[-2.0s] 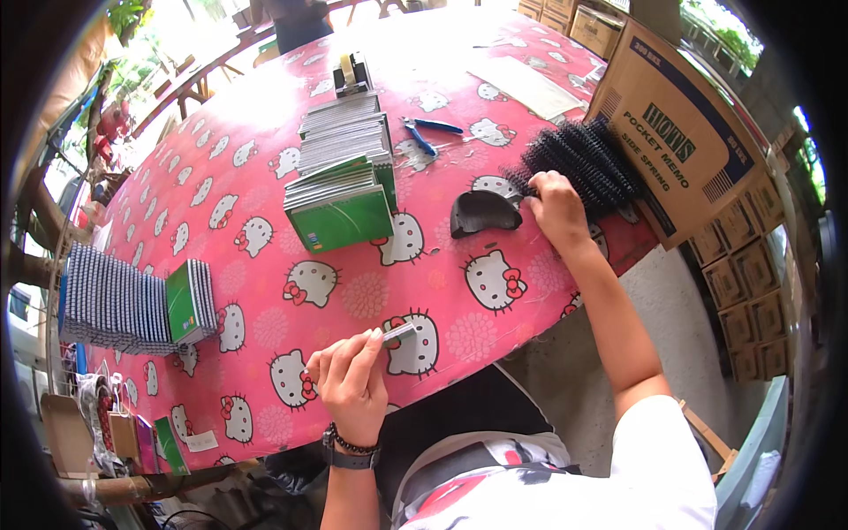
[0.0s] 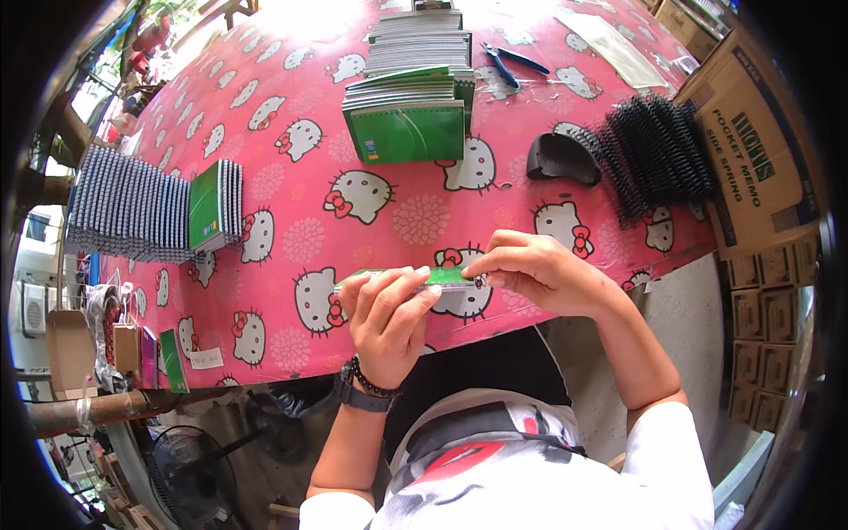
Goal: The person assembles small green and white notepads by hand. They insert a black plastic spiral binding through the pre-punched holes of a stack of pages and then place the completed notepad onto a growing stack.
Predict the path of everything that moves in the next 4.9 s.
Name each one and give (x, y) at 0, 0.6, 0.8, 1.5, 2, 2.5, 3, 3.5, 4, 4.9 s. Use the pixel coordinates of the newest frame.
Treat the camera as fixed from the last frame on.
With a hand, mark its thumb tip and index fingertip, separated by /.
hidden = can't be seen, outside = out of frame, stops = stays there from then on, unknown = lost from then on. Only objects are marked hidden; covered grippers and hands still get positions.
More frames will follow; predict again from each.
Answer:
green and white notepad: (408, 280) (412, 291) (408, 283) (392, 293) (390, 306) (395, 304) (402, 312) (408, 311) (394, 305) (403, 306)
black spiral coil: (493, 278) (501, 298) (501, 285) (515, 284) (527, 306) (524, 295) (529, 300) (503, 306) (480, 294) (438, 291)
black curved ridged tool: (563, 159) (563, 159) (563, 159) (563, 159) (535, 153) (526, 153) (508, 194) (491, 264) (462, 263) (390, 258)
left hand: (426, 295)/(434, 293) (425, 327)/(439, 322) (427, 301)/(430, 294) (474, 288)/(462, 273) (472, 297)/(469, 279) (468, 304)/(460, 286) (442, 312)/(424, 298) (439, 309)/(426, 287) (417, 288)/(338, 234) (373, 286)/(368, 258)
right hand: (488, 283)/(471, 274) (493, 310)/(479, 298) (492, 303)/(476, 280) (488, 284)/(492, 265) (538, 213)/(549, 166) (523, 183)/(528, 136) (506, 234)/(499, 186) (494, 280)/(476, 255) (481, 277)/(450, 260) (414, 241)/(389, 245)

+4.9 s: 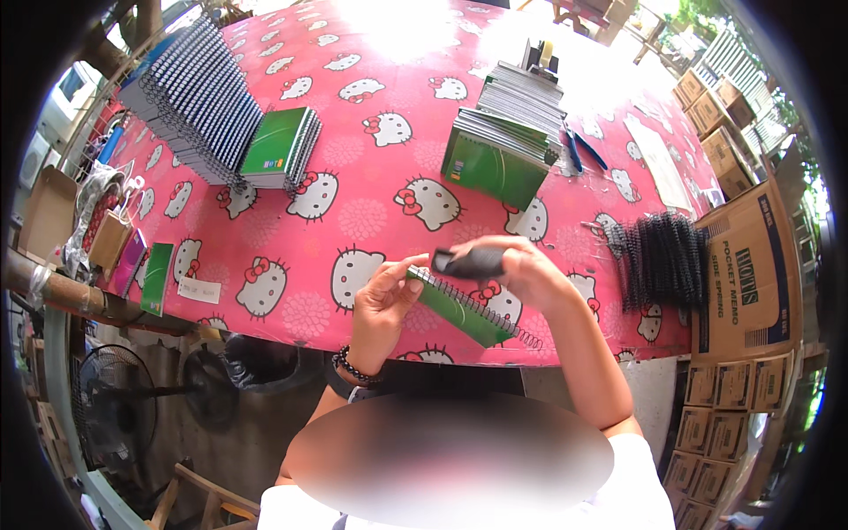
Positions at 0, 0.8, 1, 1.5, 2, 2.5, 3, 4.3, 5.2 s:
green and white notepad: (461, 307) (488, 298) (482, 303) (456, 268) (273, 137) (282, 133) stops
green and white notepad: (493, 171) (493, 171) (493, 171) (493, 171) (493, 171) (494, 167) (464, 260) (479, 269) (518, 269)
black spiral coil: (481, 307) (503, 283) (495, 290) hidden hidden hidden (272, 173) stops
black curved ridged tool: (470, 262) (569, 275) (569, 275) (569, 275) (538, 266) (581, 229) stops
left hand: (420, 284)/(425, 257) (467, 290)/(465, 271) (460, 293)/(460, 277) (424, 257)/(415, 251) (281, 130)/(255, 120) (298, 152)/(279, 118) (434, 257)/(424, 212) (489, 273)/(499, 257) (523, 273)/(541, 259)
right hand: (498, 256)/(460, 253) (473, 290)/(487, 267) (461, 299)/(488, 274) (476, 265)/(486, 237) (537, 288)/(549, 245) (515, 179)/(524, 152) (488, 264)/(499, 255) (585, 246)/(586, 227) (566, 285)/(569, 272)

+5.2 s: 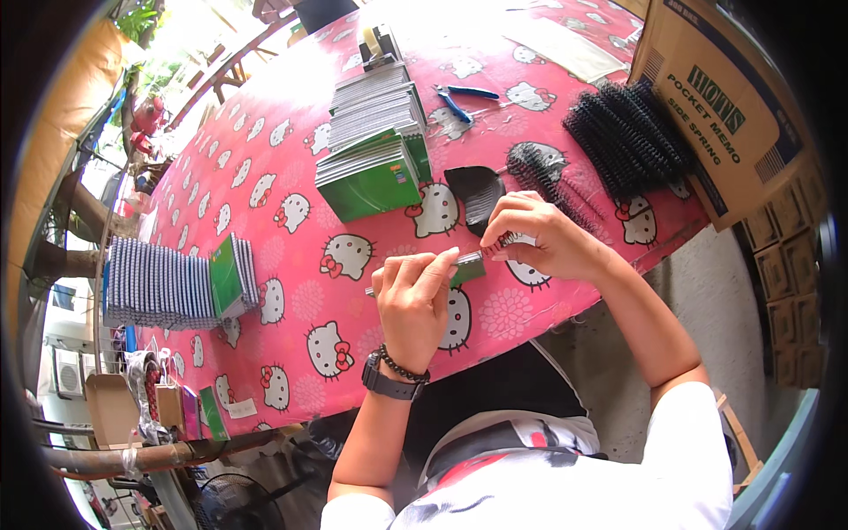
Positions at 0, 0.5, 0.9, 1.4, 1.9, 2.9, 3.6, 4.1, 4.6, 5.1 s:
green and white notepad: (432, 276) (422, 290) (418, 295) (425, 296) (413, 304) (339, 305) (339, 305) (339, 305) (343, 313) (330, 319)
green and white notepad: (372, 189) (372, 189) (372, 189) (372, 189) (372, 189) hidden (346, 201) (384, 185) stops
black spiral coil: (235, 306) (235, 306) (284, 305) (376, 301) (497, 293) (379, 278) (379, 278) (379, 278) (385, 280) (369, 281)
black curved ridged tool: (476, 195) (476, 195) (473, 202) (478, 223) (479, 268) (456, 278) stops
bunch of unbound green notepads: (367, 168) (367, 168) (367, 168) (367, 168) (367, 168) (365, 206) (335, 186) (376, 165) stops
left hand: (447, 272)/(453, 251) (481, 284)/(467, 271) (486, 284)/(478, 269) (465, 293)/(442, 276) (445, 304)/(427, 295) (378, 236)/(328, 190) (310, 222)/(295, 205) (359, 252)/(327, 217) (382, 304)/(370, 268) (367, 292)/(355, 274)
right hand: (496, 258)/(489, 244) (489, 262)/(502, 258) (485, 242)/(459, 188) (488, 253)/(476, 212) (484, 287)/(470, 260) (407, 214)/(389, 179) (371, 198)/(336, 142) (410, 191)/(374, 146) (409, 191)/(387, 126) (403, 170)/(447, 122)

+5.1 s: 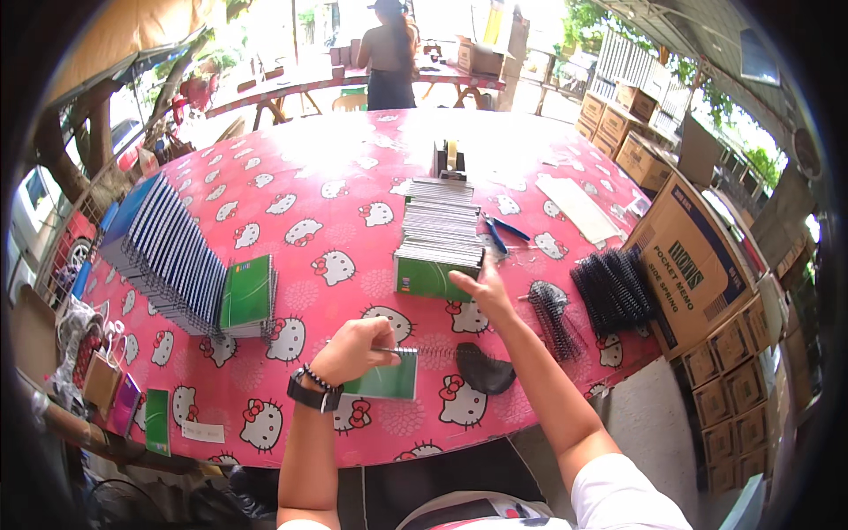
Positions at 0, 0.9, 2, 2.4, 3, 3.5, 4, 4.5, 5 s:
green and white notepad: (375, 374) (403, 401) (445, 403) (443, 403) (442, 404) (444, 403) (447, 394) (443, 404) (432, 407)
black spiral coil: (424, 351) (453, 384) (503, 409) (484, 406) (476, 402) (460, 395) (448, 376) (451, 385) hidden
black curved ridged tool: (484, 368) (487, 351) (489, 384) (470, 380) (451, 391) (438, 375) (476, 355) stops
left hand: (396, 363)/(388, 344) (410, 394)/(404, 381) (436, 408)/(419, 356) (440, 410)/(406, 375) (434, 403)/(409, 389) (432, 401)/(408, 388) (422, 379)/(420, 371) (425, 391)/(421, 379) (412, 378)/(404, 366)
right hand: (451, 273)/(485, 247) (499, 351)/(503, 329) (495, 389)/(466, 390) (468, 387)/(460, 372) (456, 388)/(434, 388) (439, 377)/(425, 369) (439, 386)/(438, 370) (427, 395)/(432, 374) (427, 397)/(423, 368)

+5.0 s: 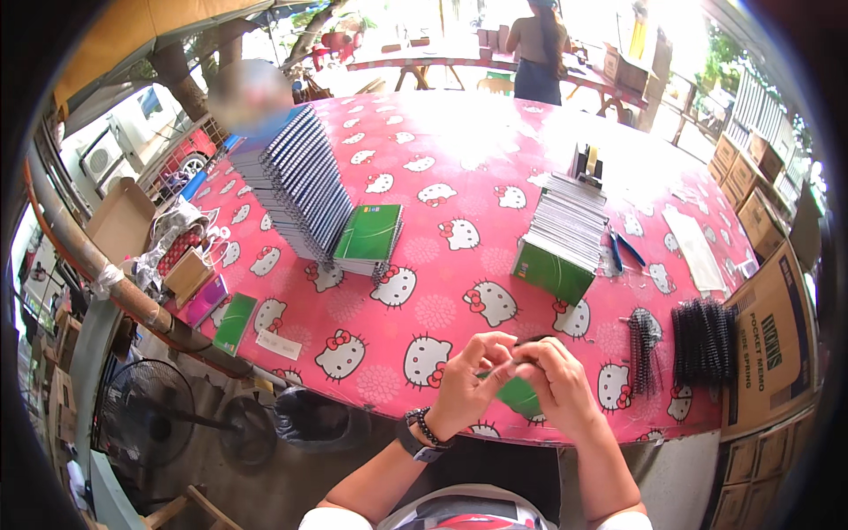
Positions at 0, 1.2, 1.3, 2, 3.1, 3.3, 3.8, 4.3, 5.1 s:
green and white notepad: (515, 388) (370, 229) stops
green and white notepad: (553, 273) (532, 294) (510, 333) (493, 373) (512, 378) (510, 377) (512, 378) (498, 382) (498, 389)
black spiral coil: hidden hidden hidden hidden (576, 387) (572, 388) (582, 397) (576, 404) (561, 427)
black curved ridged tool: (537, 341) (537, 341) (537, 341) (537, 341) (537, 341) (537, 341) (537, 341) (537, 341) (568, 351)
left hand: (507, 356)/(504, 342) (464, 316)/(454, 279) (473, 329)/(467, 294) (494, 388)/(517, 371) (521, 389)/(532, 375) (516, 388)/(531, 375) (524, 391)/(535, 373) (542, 408)/(544, 393) (532, 404)/(524, 389)
right hand: (513, 378)/(521, 350) (558, 312)/(557, 299) (546, 331)/(546, 316) (618, 335)/(619, 326) (574, 387)/(568, 377) (570, 390)/(561, 379) (561, 403)/(571, 378) (559, 388)/(566, 383) (551, 377)/(548, 348)

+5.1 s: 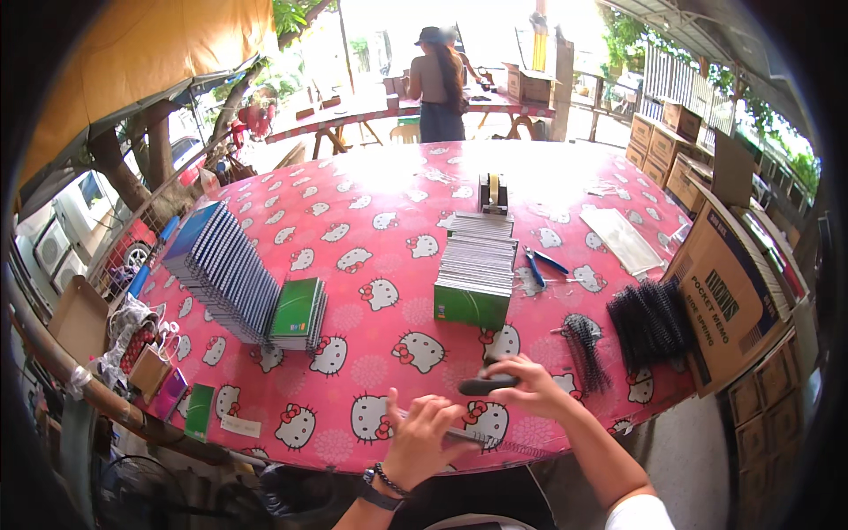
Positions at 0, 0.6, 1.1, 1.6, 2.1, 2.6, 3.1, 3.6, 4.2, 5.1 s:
green and white notepad: (441, 428) (433, 428) (444, 425) (447, 425) (448, 424) (436, 429) (436, 445) (437, 414) (295, 308) (308, 301)
black spiral coil: (513, 448) (512, 443) (490, 434) (466, 423) (456, 412) (448, 403) (468, 413) (487, 423) hidden hidden
black curved ridged tool: (489, 380) (493, 421) (472, 414) (447, 396) (489, 368) (489, 363) (489, 363) (491, 367) (493, 370) (557, 293)
left hand: (478, 434)/(465, 423) (461, 438)/(448, 404) (445, 431)/(415, 407) (449, 429)/(419, 410) (442, 422)/(422, 409) (435, 406)/(430, 396) (437, 406)/(429, 401) (431, 397)/(398, 369) (304, 296)/(282, 283) (445, 295)/(441, 273)
right hand: (489, 405)/(483, 379) (495, 429)/(481, 416) (481, 411)/(468, 404) (455, 404)/(447, 394) (489, 389)/(493, 362) (444, 405)/(439, 385) (437, 405)/(444, 394) (465, 375)/(467, 367) (479, 392)/(494, 350) (542, 309)/(572, 283)

